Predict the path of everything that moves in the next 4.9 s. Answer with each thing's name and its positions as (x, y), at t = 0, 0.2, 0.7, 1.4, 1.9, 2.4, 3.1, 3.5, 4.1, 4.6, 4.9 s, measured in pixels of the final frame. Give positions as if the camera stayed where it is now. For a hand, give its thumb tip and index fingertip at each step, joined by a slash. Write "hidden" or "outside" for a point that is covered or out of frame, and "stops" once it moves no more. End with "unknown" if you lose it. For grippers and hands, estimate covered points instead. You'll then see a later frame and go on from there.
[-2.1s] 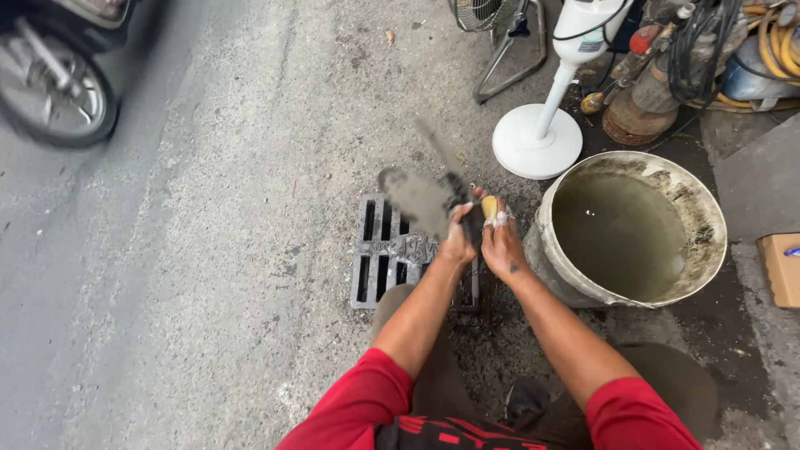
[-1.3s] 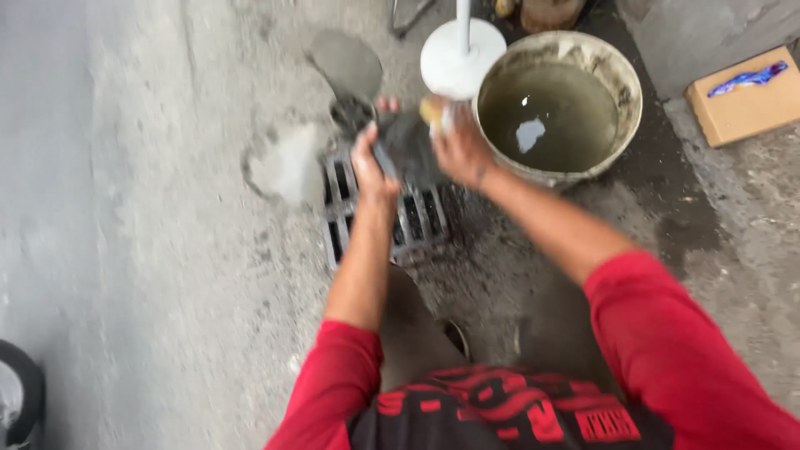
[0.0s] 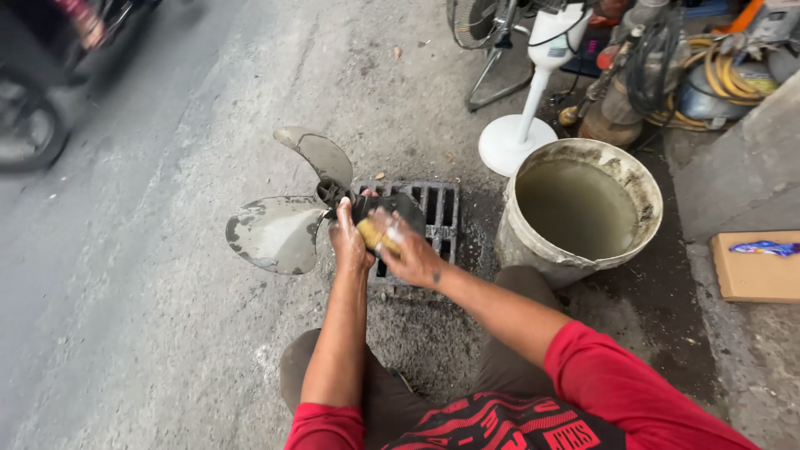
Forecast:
dark three-blade plastic fan propeller: (334, 195) (362, 201) (346, 199) (368, 193) (407, 196) (401, 172) (427, 188) (436, 176) (436, 182) (399, 184) (401, 183)
yellow sponge: (376, 235) (418, 209) (383, 230) (416, 225) (445, 231) (474, 210) (459, 207) (474, 221) (458, 204) (438, 240) (437, 208)
left hand: (347, 193)/(368, 197) (386, 198)/(393, 212) (360, 204)/(372, 216) (375, 199)/(382, 211) (414, 206)/(412, 222) (408, 185)/(416, 190) (441, 201)/(437, 218) (456, 202)/(423, 192) (450, 188)/(466, 188) (415, 190)/(424, 181) (415, 193)/(420, 198)
right hand: (378, 250)/(370, 221) (423, 222)/(419, 204) (394, 242)/(386, 227) (425, 240)/(420, 222) (449, 244)/(449, 227) (481, 225)/(482, 201) (452, 220)/(460, 199) (468, 233)/(473, 219) (466, 211)/(477, 213) (453, 243)/(452, 234) (450, 212)/(451, 211)

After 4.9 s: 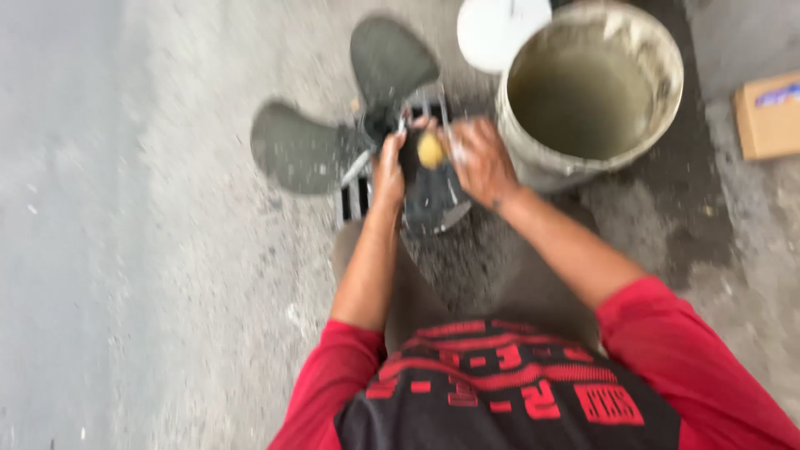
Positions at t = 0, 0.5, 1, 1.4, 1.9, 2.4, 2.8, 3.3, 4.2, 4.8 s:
dark three-blade plastic fan propeller: (384, 124) (353, 122) (395, 133) (384, 122) (367, 111) (401, 128) (405, 150) (404, 107) (390, 120) (378, 123)
yellow sponge: (431, 150) (412, 187) (441, 126) (458, 131) (482, 170) (437, 107) (404, 117) (495, 56) (405, 164) (424, 136)
left hand: (402, 132)/(408, 134) (383, 108)/(392, 98) (426, 143)/(420, 142) (411, 118)/(409, 116) (385, 98)/(385, 102) (419, 138)/(421, 139) (419, 163)/(418, 156) (404, 131)/(387, 137) (405, 133)/(425, 113) (393, 125)/(400, 124)
right hand: (447, 151)/(447, 149) (428, 197)/(428, 194) (436, 143)/(428, 105) (442, 145)/(443, 133) (481, 163)/(472, 172) (447, 114)/(442, 75) (420, 122)/(393, 86) (489, 71)/(495, 47) (415, 173)/(407, 152) (437, 136)/(430, 113)

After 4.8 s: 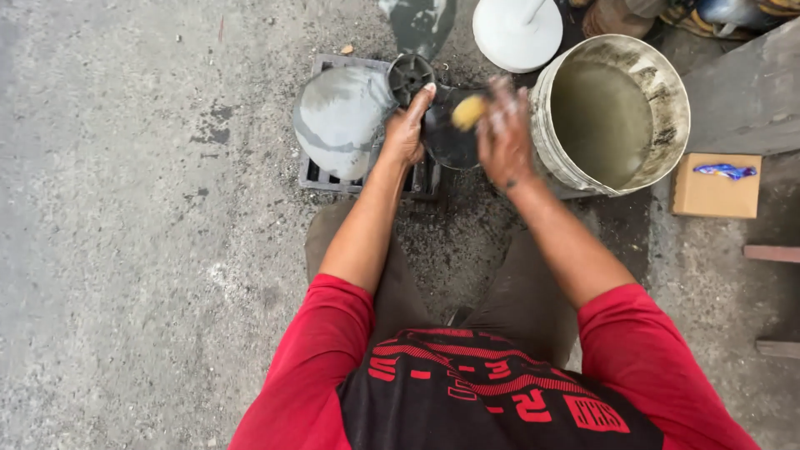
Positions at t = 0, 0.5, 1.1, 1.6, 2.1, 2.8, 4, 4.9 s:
dark three-blade plastic fan propeller: (411, 79) (440, 97) (453, 100) (378, 85) (448, 93) (451, 115) (386, 97) (439, 100)
yellow sponge: (469, 111) (478, 132) (470, 151) (468, 182) (475, 157) (487, 141) (488, 176) (463, 142)
left hand: (432, 87)/(432, 88) (470, 117)/(458, 112) (474, 123)/(439, 117) (406, 79)/(403, 94) (448, 121)/(467, 89) (462, 125)/(469, 132) (397, 95)/(408, 92) (450, 127)/(468, 107)
right hand: (484, 116)/(484, 88) (485, 144)/(463, 121) (458, 155)/(461, 145) (458, 187)/(458, 182) (470, 144)/(469, 131) (479, 145)/(480, 119) (493, 171)/(490, 163) (454, 144)/(473, 126)

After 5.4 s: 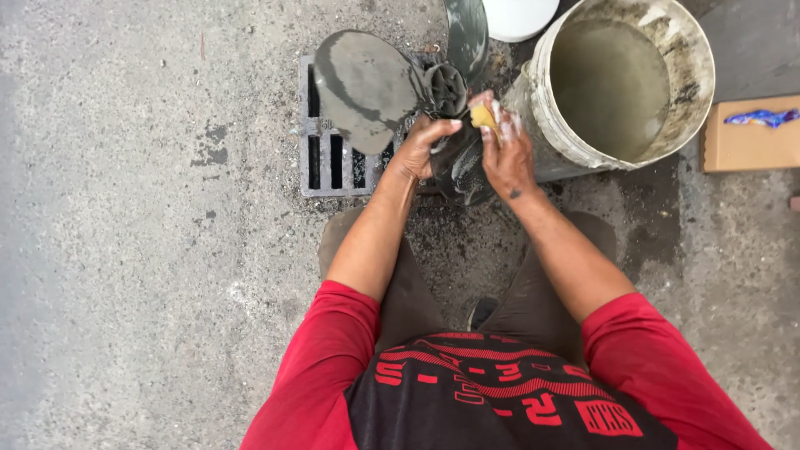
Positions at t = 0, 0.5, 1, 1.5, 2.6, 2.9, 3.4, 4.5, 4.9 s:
dark three-blade plastic fan propeller: (444, 89) (446, 106) (435, 82) (401, 73) (402, 68) (402, 67) (395, 66) (430, 84) (443, 95)
yellow sponge: (484, 116) (479, 74) (545, 102) (471, 124) (424, 106) (442, 93) (432, 142) (482, 101) (491, 151)
left hand: (460, 130)/(463, 107) (463, 141)/(423, 90) (445, 124)/(389, 73) (394, 100)/(437, 73) (378, 90)/(440, 67) (387, 88)/(446, 79) (399, 87)/(435, 68) (463, 118)/(456, 115) (446, 135)/(439, 120)
right hand: (484, 130)/(488, 104) (493, 87)/(482, 81) (508, 112)/(522, 92) (474, 120)/(489, 81) (431, 124)/(431, 108) (453, 108)/(452, 98) (440, 153)/(442, 146) (477, 116)/(487, 95) (485, 175)/(474, 146)

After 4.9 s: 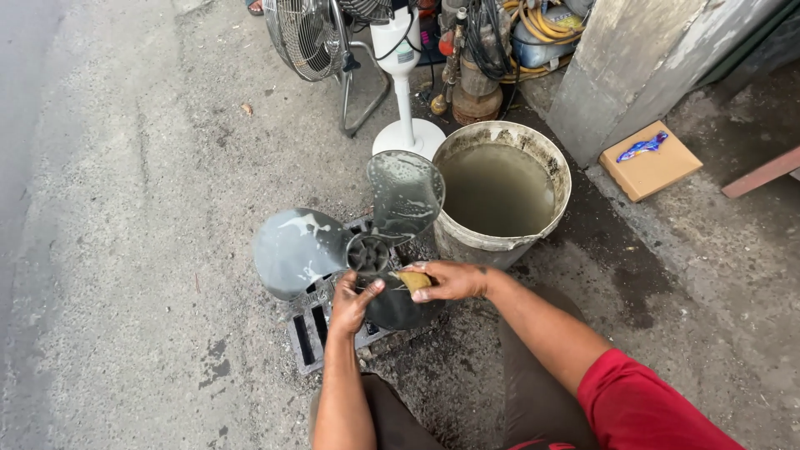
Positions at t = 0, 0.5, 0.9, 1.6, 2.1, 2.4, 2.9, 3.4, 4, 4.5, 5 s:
dark three-blade plastic fan propeller: (368, 254) (359, 251) (335, 248) (324, 268) (324, 268) (327, 271) (323, 270) (319, 274) (326, 264) (340, 257) (350, 260)
yellow sponge: (414, 281) (420, 285) (415, 280) (485, 220) (572, 131) (611, 117) (684, 140) (549, 79) (392, 8) (411, 173) (387, 257)
left hand: (382, 281)/(374, 272) (383, 265)/(373, 270) (363, 258)/(348, 257) (356, 264)/(342, 248) (335, 259)/(343, 253) (340, 261)/(346, 256) (336, 266)/(344, 262) (335, 266)/(343, 262) (339, 258)/(346, 255) (363, 248)/(366, 247) (366, 257)/(375, 264)
right hand: (414, 303)/(402, 282) (411, 302)/(416, 294) (407, 294)/(407, 278) (486, 217)/(478, 203) (574, 148)/(577, 92) (616, 139)/(628, 68) (702, 142)/(670, 103) unknown

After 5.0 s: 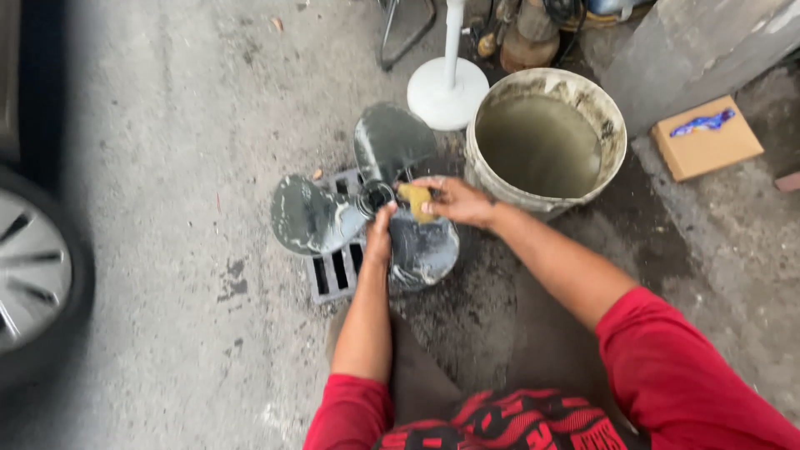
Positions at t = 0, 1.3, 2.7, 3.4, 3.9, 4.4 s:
dark three-blade plastic fan propeller: (378, 199) (390, 198) (367, 201) (365, 199) (330, 226) (297, 208)
yellow sponge: (416, 201) (439, 185) (400, 231) (431, 205) (374, 233) (356, 202)
left hand: (395, 198)/(401, 207) (418, 195)/(417, 195) (389, 187)/(395, 178) (381, 189)/(381, 196) (349, 244)/(361, 233) (338, 220)/(345, 217)
right hand: (422, 208)/(411, 183) (428, 199)/(430, 177) (399, 239)/(397, 207) (418, 215)/(421, 200) (370, 250)/(370, 217) (357, 224)/(351, 187)

